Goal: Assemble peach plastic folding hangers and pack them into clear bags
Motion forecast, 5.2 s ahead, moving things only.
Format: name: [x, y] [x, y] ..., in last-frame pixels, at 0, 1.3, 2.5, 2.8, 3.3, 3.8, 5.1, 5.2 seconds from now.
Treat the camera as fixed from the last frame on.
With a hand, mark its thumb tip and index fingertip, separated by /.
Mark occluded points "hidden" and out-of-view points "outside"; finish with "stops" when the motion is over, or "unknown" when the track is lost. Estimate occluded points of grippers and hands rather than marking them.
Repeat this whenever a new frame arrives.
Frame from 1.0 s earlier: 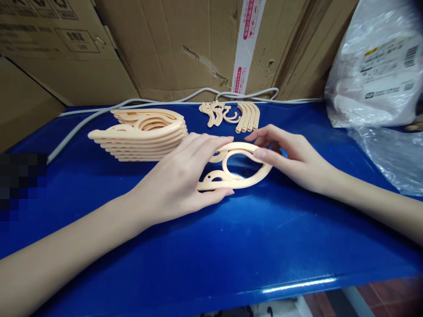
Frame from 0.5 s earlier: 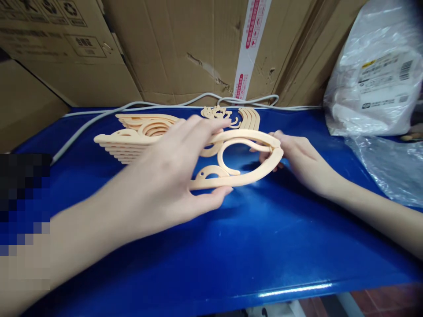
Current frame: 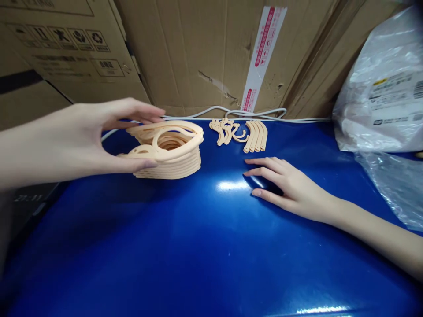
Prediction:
curved peach hanger arm: [260, 135] [260, 135] [260, 135] [260, 135] [260, 135] [266, 134] [243, 220] [238, 209]
curved peach hanger arm: [265, 135] [265, 135] [265, 135] [265, 135] [265, 135] [271, 133] [246, 202] [244, 200]
right hand: [253, 192]/[244, 178] [252, 189]/[243, 175] [252, 189]/[243, 175] [253, 189]/[243, 175] [252, 188]/[243, 172] [268, 153]/[265, 141] [268, 227]/[271, 222] [263, 217]/[268, 213]

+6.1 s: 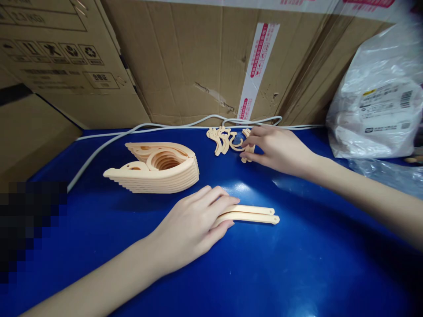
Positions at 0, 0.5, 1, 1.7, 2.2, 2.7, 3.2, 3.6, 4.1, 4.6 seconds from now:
curved peach hanger arm: [242, 217] [242, 217] [243, 219] [249, 231] stops
curved peach hanger arm: [243, 209] [243, 209] [243, 210] [249, 222] stops
peach hanger hook: [237, 144] [233, 140] [241, 134] [254, 191] [257, 191] [257, 192] [257, 192] [259, 193] [260, 202] [260, 202]
rabbit-shaped peach hanger end pieces: [216, 139] [216, 139] [216, 139] [216, 139] [216, 139] [217, 137] [213, 142] [221, 171] [231, 211] [232, 199]
left hand: [231, 219]/[239, 207] [229, 219]/[238, 209] [232, 221]/[240, 205] [237, 234]/[245, 223] [235, 180]/[230, 160] [237, 163]/[221, 159] [238, 173]/[221, 171] [238, 217]/[224, 202] [220, 278]/[221, 245] [234, 232]/[214, 229]
right hand: [242, 153]/[244, 151] [234, 148]/[238, 150] [241, 145]/[247, 150] [258, 207]/[268, 210] [263, 205]/[267, 209] [264, 205]/[267, 209] [263, 206]/[267, 210] [264, 206]/[268, 208] [249, 209]/[232, 193] [251, 208]/[238, 192]

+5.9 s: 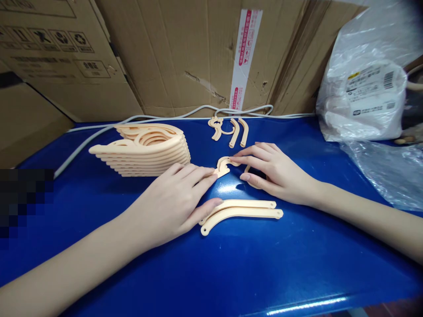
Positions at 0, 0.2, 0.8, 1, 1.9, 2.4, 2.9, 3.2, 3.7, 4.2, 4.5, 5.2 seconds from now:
curved peach hanger arm: [241, 212] [241, 212] [241, 212] [241, 212] [241, 212] [241, 212] [242, 211] [243, 209] [250, 221] [241, 194] [223, 179] [198, 189]
peach hanger hook: [248, 171] [248, 171] [248, 171] [248, 171] [248, 171] [248, 171] [256, 176] [256, 177] [264, 164] [240, 161] stops
left hand: [225, 200]/[219, 177] [222, 198]/[218, 174] [221, 198]/[220, 176] [220, 197]/[219, 176] [220, 197]/[217, 170] [228, 224]/[233, 209] [221, 217]/[220, 219] [222, 215]/[219, 216] [226, 213]/[221, 217] [217, 184]/[216, 179] [203, 159]/[206, 151] [219, 199]/[202, 198]
right hand: [241, 176]/[228, 163] [241, 177]/[228, 165] [242, 177]/[229, 167] [243, 175]/[232, 164] [247, 167]/[237, 163] [255, 161]/[247, 162] [256, 166]/[246, 167] [256, 168]/[249, 167] [251, 167]/[251, 167] [241, 171]/[246, 180] [240, 174]/[243, 181] [241, 176]/[239, 181]

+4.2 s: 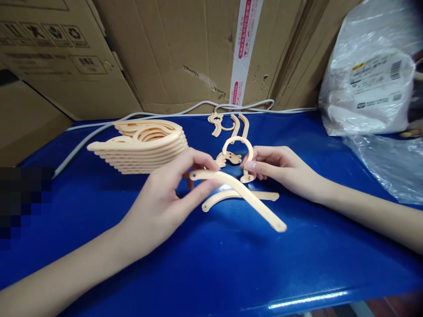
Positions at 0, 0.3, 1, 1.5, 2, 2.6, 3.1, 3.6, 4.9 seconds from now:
curved peach hanger arm: [242, 190] [224, 175] [199, 186] [203, 194] [205, 186] [215, 186] [219, 186] [219, 185] [221, 183]
peach hanger hook: [241, 155] [241, 156] [244, 156] [243, 156] [242, 155] [253, 151] stops
left hand: [217, 179]/[216, 174] [202, 154]/[205, 145] [220, 195]/[202, 194] [223, 201]/[197, 206] [213, 183]/[215, 184] [216, 190]/[228, 184] [218, 191]/[234, 177] [218, 190]/[237, 172] [218, 190]/[232, 173]
right hand: [242, 166]/[247, 175] [240, 169]/[244, 177] [242, 171]/[239, 177] [240, 171]/[241, 178] [241, 169]/[245, 168] [247, 164]/[249, 150] [246, 163]/[244, 149] [245, 162]/[237, 147] [245, 165]/[236, 134]

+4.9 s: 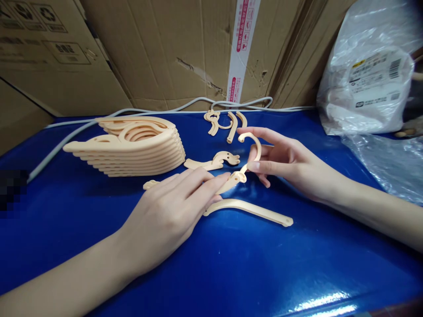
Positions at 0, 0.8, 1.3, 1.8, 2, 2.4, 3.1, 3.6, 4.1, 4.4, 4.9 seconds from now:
curved peach hanger arm: [219, 188] [222, 191] [222, 193] [222, 191] [223, 191] [222, 191] [191, 203] [187, 214] [187, 229] [186, 230] [199, 227]
curved peach hanger arm: [249, 207] [249, 207] [249, 207] [249, 207] [249, 207] [249, 207] [239, 190] [251, 195] [242, 197] [241, 195] [246, 193]
peach hanger hook: [253, 152] [255, 153] [253, 155] [251, 155] [252, 155] [250, 156] [217, 144] [212, 148] [198, 163] [206, 160] [229, 162]
left hand: [216, 196]/[231, 177] [218, 199]/[228, 182] [220, 200]/[227, 186] [221, 198]/[226, 183] [223, 199]/[226, 184] [220, 198]/[224, 184] [211, 196]/[221, 181] [222, 185]/[213, 192] [226, 191]/[222, 196] [226, 191]/[233, 184] [243, 192]/[251, 193]
right hand: [246, 168]/[235, 133] [247, 167]/[236, 131] [246, 168]/[234, 135] [245, 168]/[232, 137] [247, 168]/[234, 136] [246, 171]/[233, 136] [243, 190]/[239, 193] [243, 205]/[244, 200] [237, 203]/[244, 200] [239, 200]/[249, 199] [248, 196]/[257, 194]

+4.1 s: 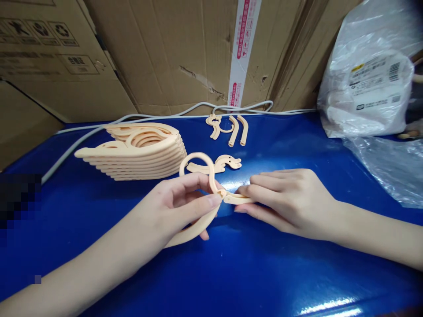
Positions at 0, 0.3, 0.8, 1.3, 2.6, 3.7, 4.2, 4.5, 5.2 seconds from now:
curved peach hanger arm: [191, 232] [190, 232] [202, 230] [202, 219] [143, 230] [150, 206] [145, 204] [145, 203] [245, 211]
curved peach hanger arm: [243, 200] [243, 199] [250, 196] [249, 200] [247, 204] [260, 192] [256, 178] [251, 171] [253, 141]
peach hanger hook: [201, 168] [208, 164] [230, 167] [230, 165] [233, 164] [244, 179] [239, 179] [235, 172] [253, 159]
left hand: [228, 195]/[224, 199] [228, 195]/[234, 188] [244, 196]/[252, 197] [244, 193]/[250, 196] [224, 197]/[226, 220] [231, 215]/[236, 195] [229, 208]/[231, 191] [229, 206]/[228, 194] [239, 223]/[245, 203]
right hand: [239, 206]/[245, 204] [240, 204]/[251, 203] [249, 200]/[258, 197] [250, 206]/[251, 201] [246, 210]/[239, 200] [244, 218]/[253, 182] [252, 200]/[244, 172] [250, 202]/[239, 189] [260, 162]/[262, 165]

